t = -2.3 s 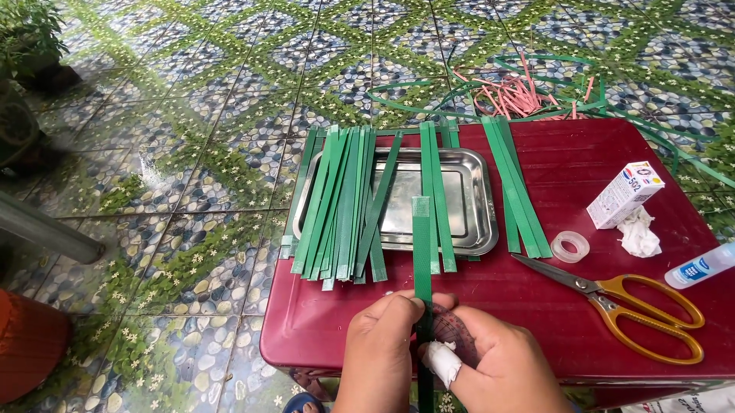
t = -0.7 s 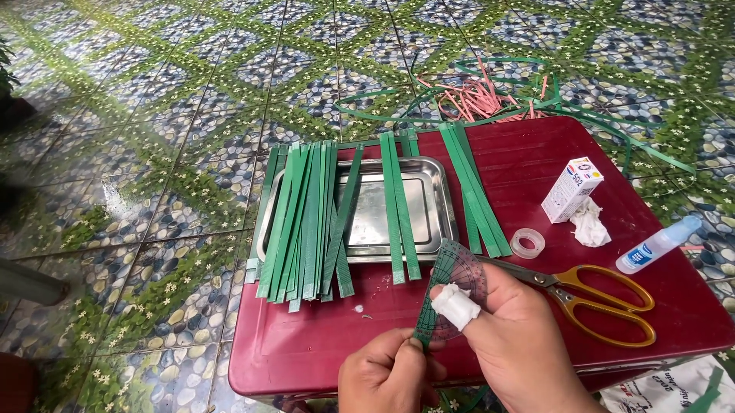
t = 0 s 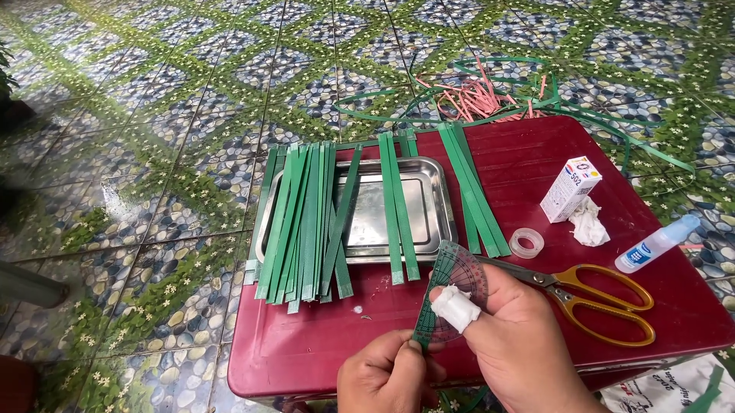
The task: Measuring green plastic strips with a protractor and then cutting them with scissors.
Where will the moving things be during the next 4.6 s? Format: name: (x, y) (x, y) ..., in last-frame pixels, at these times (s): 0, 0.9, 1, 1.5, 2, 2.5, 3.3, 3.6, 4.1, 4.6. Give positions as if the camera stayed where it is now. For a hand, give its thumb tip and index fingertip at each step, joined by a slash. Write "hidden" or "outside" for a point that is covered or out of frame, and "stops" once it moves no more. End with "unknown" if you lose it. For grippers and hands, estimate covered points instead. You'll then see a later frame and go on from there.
right hand: (434, 292)/(431, 289) (433, 298)/(430, 275) (432, 296)/(429, 283) (433, 296)/(429, 281) (432, 295)/(430, 287) (433, 296)/(430, 287) (435, 295)/(433, 288) (432, 295)/(429, 284) (434, 295)/(429, 271) (434, 296)/(427, 273)

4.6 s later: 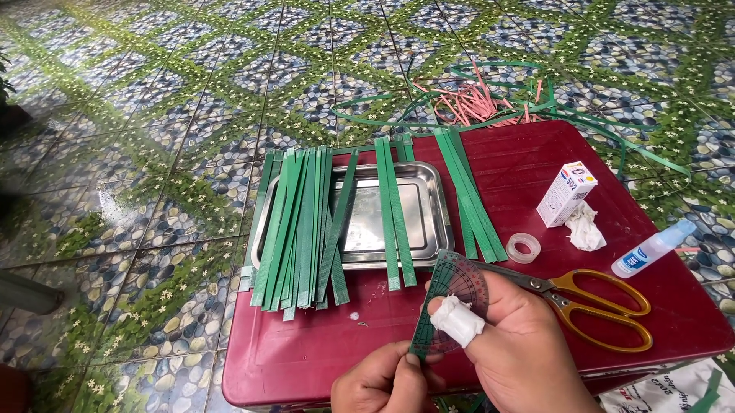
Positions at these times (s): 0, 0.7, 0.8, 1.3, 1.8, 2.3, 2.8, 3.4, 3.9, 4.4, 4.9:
green plastic strip: (418, 350) (418, 350) (418, 351) (418, 350) (418, 350) (418, 350) (419, 352) (426, 377) (425, 378) (425, 366) (422, 364)
clear plastic protractor: (451, 303) (450, 303) (450, 304) (448, 303) (448, 303) (448, 303) (452, 305) (479, 325) (482, 327) (468, 315) (465, 312)
left hand: (413, 357)/(437, 347) (413, 359)/(439, 350) (413, 358)/(439, 349) (412, 355)/(440, 351) (412, 355)/(441, 352) (413, 354)/(440, 354) (415, 358)/(440, 351) (426, 386)/(445, 379) (424, 387)/(447, 372) (428, 372)/(444, 372) (412, 367)/(442, 360)
right hand: (431, 303)/(424, 280) (431, 304)/(424, 286) (431, 304)/(426, 289) (430, 304)/(427, 296) (429, 303)/(425, 293) (431, 303)/(426, 291) (433, 304)/(425, 283) (449, 336)/(453, 304) (450, 341)/(454, 307) (438, 323)/(443, 294) (438, 318)/(443, 285)

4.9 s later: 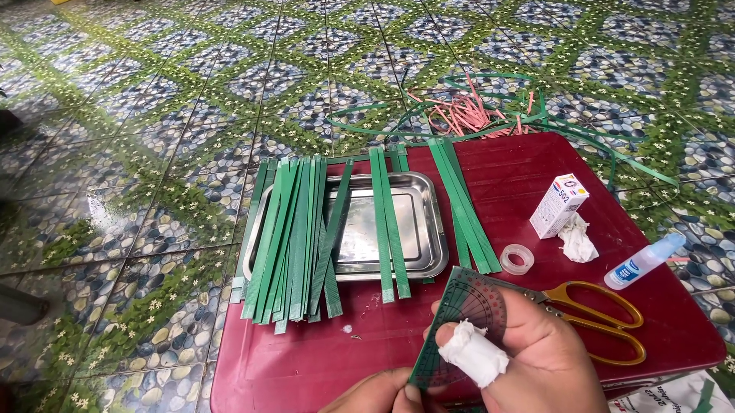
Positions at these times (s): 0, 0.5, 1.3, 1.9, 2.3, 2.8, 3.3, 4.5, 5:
green plastic strip: (417, 382) (414, 377) (387, 356) (379, 349) (361, 361) (366, 365) (367, 365) (388, 351) (369, 367)
clear plastic protractor: (461, 328) (452, 326) (508, 275) (494, 286) stops
left hand: (407, 385)/(437, 377) (408, 381)/(442, 375) (384, 354)/(414, 361) (375, 343)/(406, 344) (367, 339)/(373, 361) (356, 327)/(381, 356) (365, 347)/(392, 348) (395, 348)/(400, 324) (362, 332)/(396, 318)
right hand: (434, 335)/(438, 300) (429, 325)/(431, 309) (506, 279)/(492, 243) (507, 289)/(488, 252) (507, 288)/(491, 249) (506, 287)/(492, 249) (509, 288)/(492, 249) stops

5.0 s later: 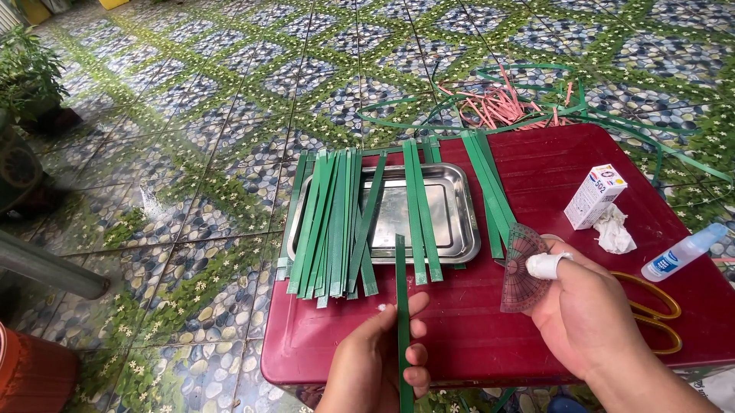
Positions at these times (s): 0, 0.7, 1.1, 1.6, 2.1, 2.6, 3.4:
green plastic strip: (404, 337) (407, 333) (412, 334) (418, 325) (407, 316) (419, 309) (412, 307)
clear plastic protractor: (525, 268) (525, 267) (525, 268) (524, 269) (524, 269) (525, 269) (505, 288)
left hand: (398, 306)/(429, 296) (413, 308)/(426, 296) (418, 324)/(426, 303) (423, 320)/(430, 309) (412, 303)/(410, 323) (425, 325)/(429, 308) (418, 315)/(420, 300)
right hand: (540, 274)/(523, 235) (537, 272)/(523, 236) (539, 274)/(522, 235) (539, 273)/(523, 236) (538, 275)/(521, 236) (536, 272)/(520, 238) (509, 286)/(486, 256)

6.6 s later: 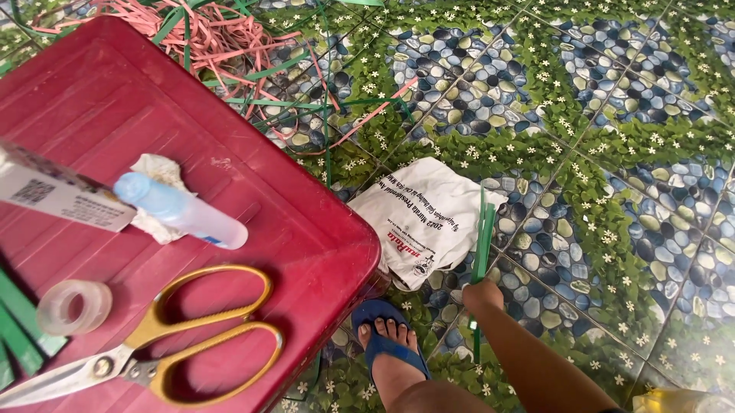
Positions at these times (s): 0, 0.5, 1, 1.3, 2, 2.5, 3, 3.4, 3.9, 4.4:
bunch of green plastic strips: (480, 270) (454, 178) hidden hidden outside hidden outside outside hidden outside
right hand: (472, 295)/(472, 298) (453, 198)/(431, 195) unknown

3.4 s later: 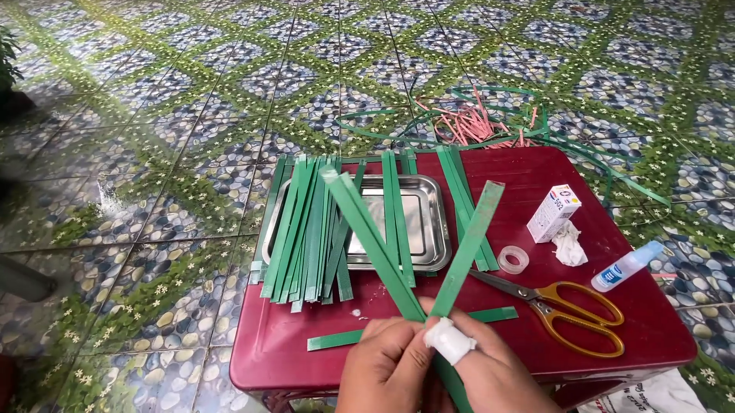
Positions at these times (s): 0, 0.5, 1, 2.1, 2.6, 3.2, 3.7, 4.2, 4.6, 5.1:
bunch of green plastic strips: (416, 315) (393, 306) (368, 302) (421, 305) (402, 317) (416, 319) (396, 309) (378, 300) (375, 308) (405, 330)
green plastic strip: (439, 315) (532, 265) outside outside stops
green plastic strip: hidden hidden hidden hidden (472, 280) (528, 246) (518, 255) (514, 263) (489, 282) (505, 279)
green plastic strip: hidden hidden hidden hidden hidden hidden hidden hidden (398, 326) (446, 327)
left hand: (436, 331)/(440, 350) (401, 327)/(413, 317) (372, 314)/(329, 259) (430, 335)/(421, 312) (435, 355)/(427, 333) (442, 369)/(441, 348) unknown
right hand: (446, 327)/(427, 309) (531, 299)/(499, 274) outside (714, 328)/(687, 289) (458, 296)/(444, 295) (504, 279)/(494, 272) (491, 271)/(471, 264) (498, 277)/(473, 263) (491, 308)/(457, 290) (480, 289)/(470, 283)

